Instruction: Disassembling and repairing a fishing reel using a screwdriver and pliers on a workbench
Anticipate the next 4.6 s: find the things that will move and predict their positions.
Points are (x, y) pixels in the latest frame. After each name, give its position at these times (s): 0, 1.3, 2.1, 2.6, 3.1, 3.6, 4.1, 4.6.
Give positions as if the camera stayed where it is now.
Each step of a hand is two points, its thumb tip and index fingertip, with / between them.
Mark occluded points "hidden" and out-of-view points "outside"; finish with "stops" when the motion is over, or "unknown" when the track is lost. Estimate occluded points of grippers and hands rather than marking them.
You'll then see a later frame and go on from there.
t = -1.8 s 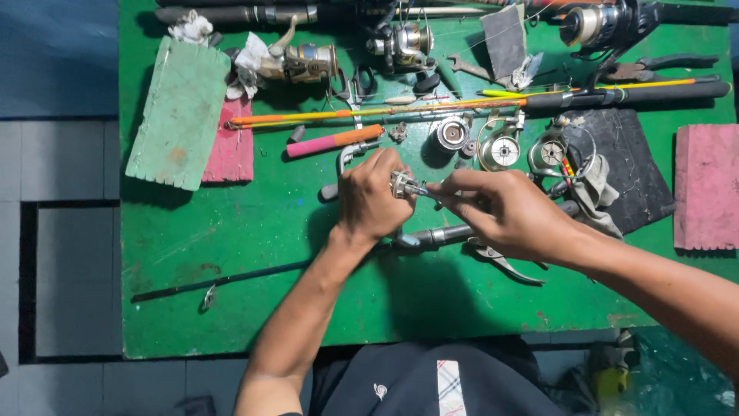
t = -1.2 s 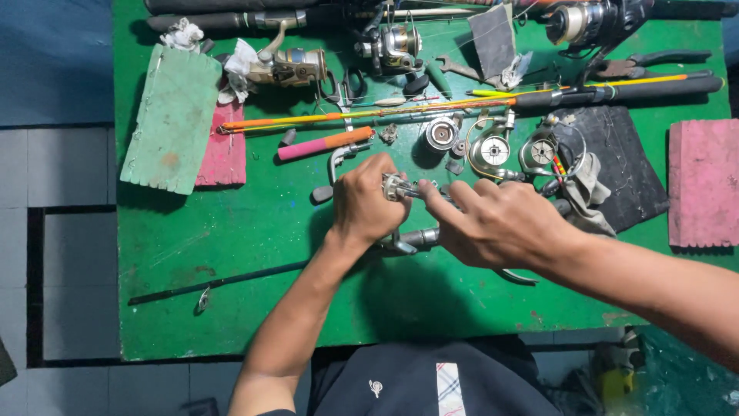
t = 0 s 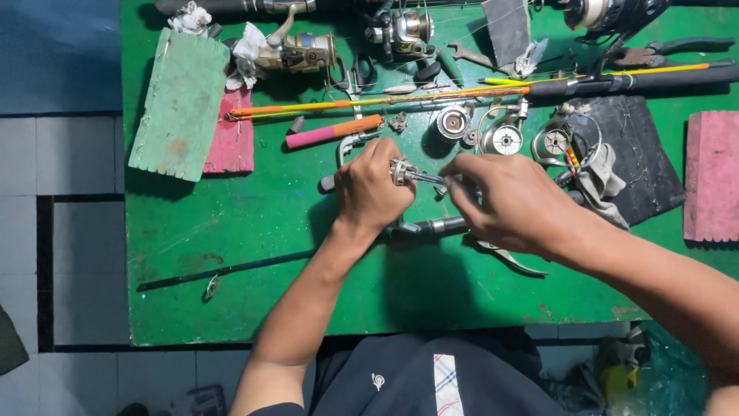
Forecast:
small screwdriver with translucent handle: (441, 180) (450, 183) (444, 180) (451, 180) (436, 177) (427, 176) (433, 176) (428, 171)
right hand: (451, 186)/(451, 181) (457, 166)/(438, 185) (459, 187)/(461, 189) (450, 188)/(445, 171) (456, 181)/(452, 186) (457, 181)/(445, 182) (451, 176)/(446, 181) (459, 179)/(444, 172)

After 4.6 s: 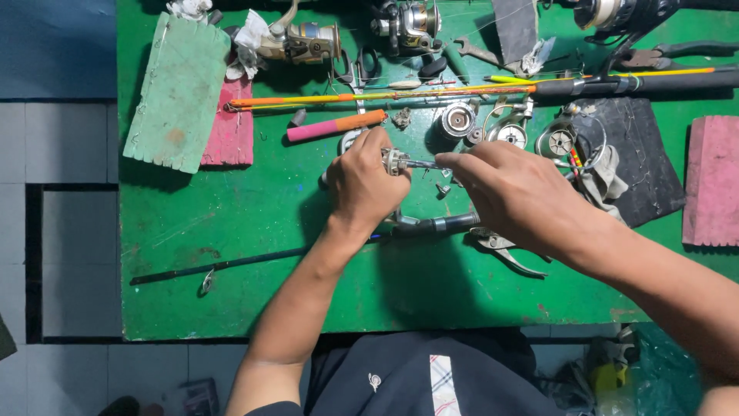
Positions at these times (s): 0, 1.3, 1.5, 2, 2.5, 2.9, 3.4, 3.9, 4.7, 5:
silver fishing reel body: (391, 162) (406, 174) (404, 170) (365, 140) (398, 141) (401, 140) (432, 168) (437, 161) (440, 163) (445, 164)
small screwdriver with translucent handle: (433, 165) (424, 194) (415, 196) (504, 147) (446, 191) (456, 194) (506, 190) (516, 181) (493, 178) (500, 177)
left hand: (399, 166)/(384, 157) (426, 168)/(405, 170) (431, 161)/(403, 172) (397, 135)/(374, 138) (420, 156)/(406, 132) (421, 156)/(393, 119) (442, 170)/(439, 143) (438, 159)/(450, 146) (429, 142)/(451, 146) (437, 146)/(457, 150)
right hand: (465, 174)/(450, 166) (437, 181)/(439, 186) (432, 179)/(436, 180) (468, 146)/(468, 137) (453, 186)/(449, 184) (441, 183)/(439, 166) (479, 178)/(486, 147) (489, 167)/(486, 159) (458, 183)/(461, 163) (464, 175)/(466, 168)

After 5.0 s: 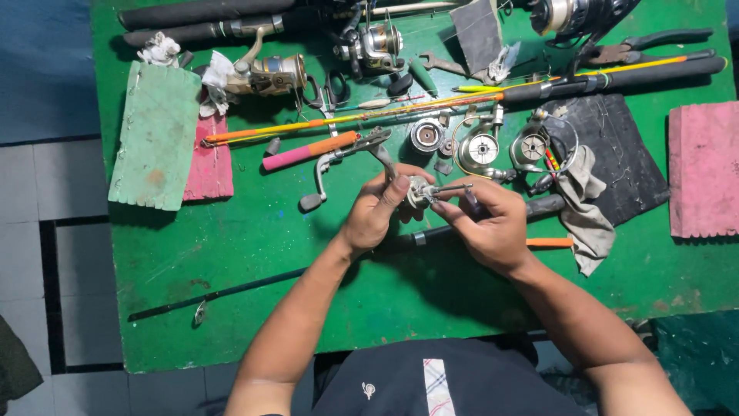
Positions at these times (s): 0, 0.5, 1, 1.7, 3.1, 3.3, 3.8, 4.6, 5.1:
silver fishing reel body: (417, 192) (414, 196) (405, 192) (331, 143) (360, 181) (364, 185) (369, 187) (376, 198) (380, 200)
small screwdriver with translucent handle: (471, 202) (482, 203) (503, 203) (412, 204) (418, 211) (415, 213) (420, 214) stops
small metal reel bushing: (428, 193) (435, 197) (458, 195) hidden (399, 208) stops
left hand: (406, 176)/(430, 175) (407, 180)/(431, 179) (396, 174)/(418, 176) (319, 144)/(337, 124) (384, 176)/(377, 159) (386, 182)/(385, 162) (388, 187)/(393, 162) (392, 199)/(392, 179) (393, 197)/(393, 180)
right hand: (436, 202)/(436, 196) (443, 204)/(441, 202) (461, 204)/(467, 201) (409, 214)/(415, 202) (428, 216)/(410, 200) (425, 218)/(409, 204) (425, 221)/(412, 208) (430, 222)/(418, 201) (430, 224)/(419, 227)

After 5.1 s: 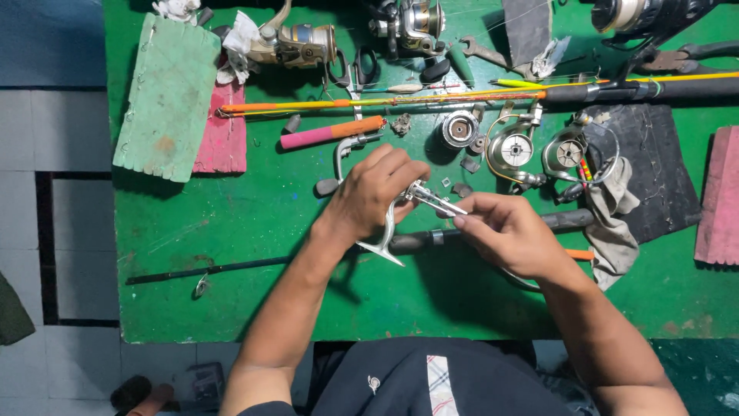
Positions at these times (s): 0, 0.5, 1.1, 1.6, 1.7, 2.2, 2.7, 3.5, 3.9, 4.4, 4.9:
small screwdriver with translucent handle: (455, 211) (457, 214) (467, 213) (463, 206) (464, 206) (463, 205) (467, 200) (463, 202) (466, 206) (478, 210) (474, 206)
right hand: (459, 223)/(446, 224) (461, 227)/(453, 225) (470, 228)/(481, 196) (492, 222)/(495, 221) (491, 221)/(499, 223) (496, 208)/(486, 215) (499, 202)/(499, 209) (496, 205)/(499, 204) (487, 207)/(486, 207) (470, 241)/(496, 202) (486, 210)/(501, 208)

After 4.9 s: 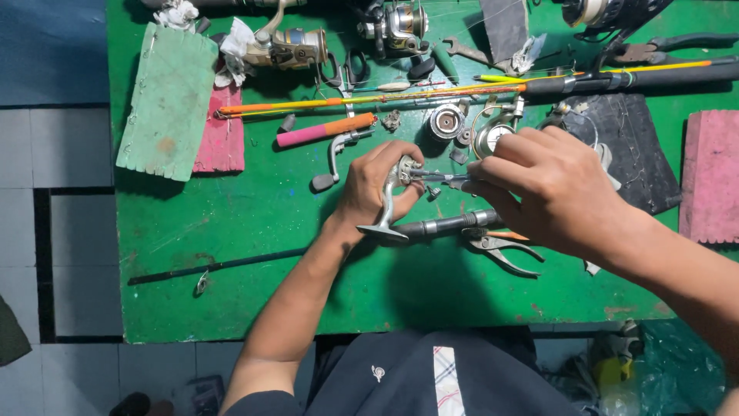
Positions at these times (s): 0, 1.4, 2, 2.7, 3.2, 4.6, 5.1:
silver fishing reel body: (404, 170) (399, 164) (398, 165) (396, 164) (397, 164) (391, 158) (396, 155)
small screwdriver with translucent handle: (457, 178) (460, 174) (457, 176) (456, 176) (456, 168) (446, 160) (424, 209)
left hand: (416, 183)/(419, 164) (412, 177)/(415, 158) (413, 177)/(413, 160) (408, 175)/(411, 158) (409, 175)/(410, 158) (408, 170)/(407, 152) (424, 173)/(413, 146)
right hand: (468, 181)/(482, 178) (462, 188)/(482, 170) (467, 175)/(468, 168) (461, 176)/(479, 168) (466, 170)/(488, 164) (464, 154)/(460, 155) (428, 168)/(421, 163)

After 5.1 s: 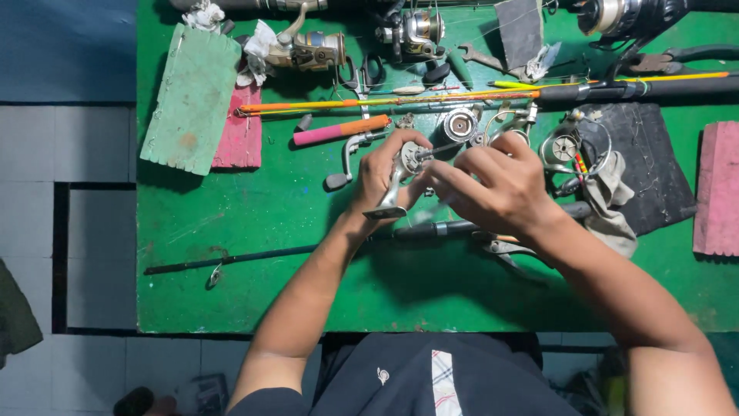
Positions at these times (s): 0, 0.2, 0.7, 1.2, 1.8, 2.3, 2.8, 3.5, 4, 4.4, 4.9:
silver fishing reel body: (410, 157) (413, 159) (392, 150) (392, 157) (392, 155) (375, 130) (410, 141) (395, 148) (393, 151) (391, 152) (394, 159)
small screwdriver with translucent handle: (436, 209) (435, 215) (455, 217) (433, 230) (429, 230) (454, 214) (508, 187) (452, 169) (446, 170) (446, 173) (442, 178)
left hand: (437, 175)/(426, 150) (431, 170)/(430, 155) (414, 153)/(408, 134) (422, 155)/(409, 125) (424, 156)/(411, 131) (374, 140)/(373, 103) (436, 174)/(411, 113) (426, 158)/(417, 123) (424, 160)/(418, 117) (420, 155)/(405, 103) (428, 159)/(423, 111)
right hand: (442, 170)/(435, 165) (440, 167)/(433, 165) (438, 183)/(440, 174) (431, 202)/(436, 197) (431, 202)/(432, 201) (436, 184)/(440, 166) (480, 167)/(455, 141) (461, 181)/(449, 157) (456, 182)/(440, 162) (455, 177)/(433, 153) (454, 182)/(432, 159)

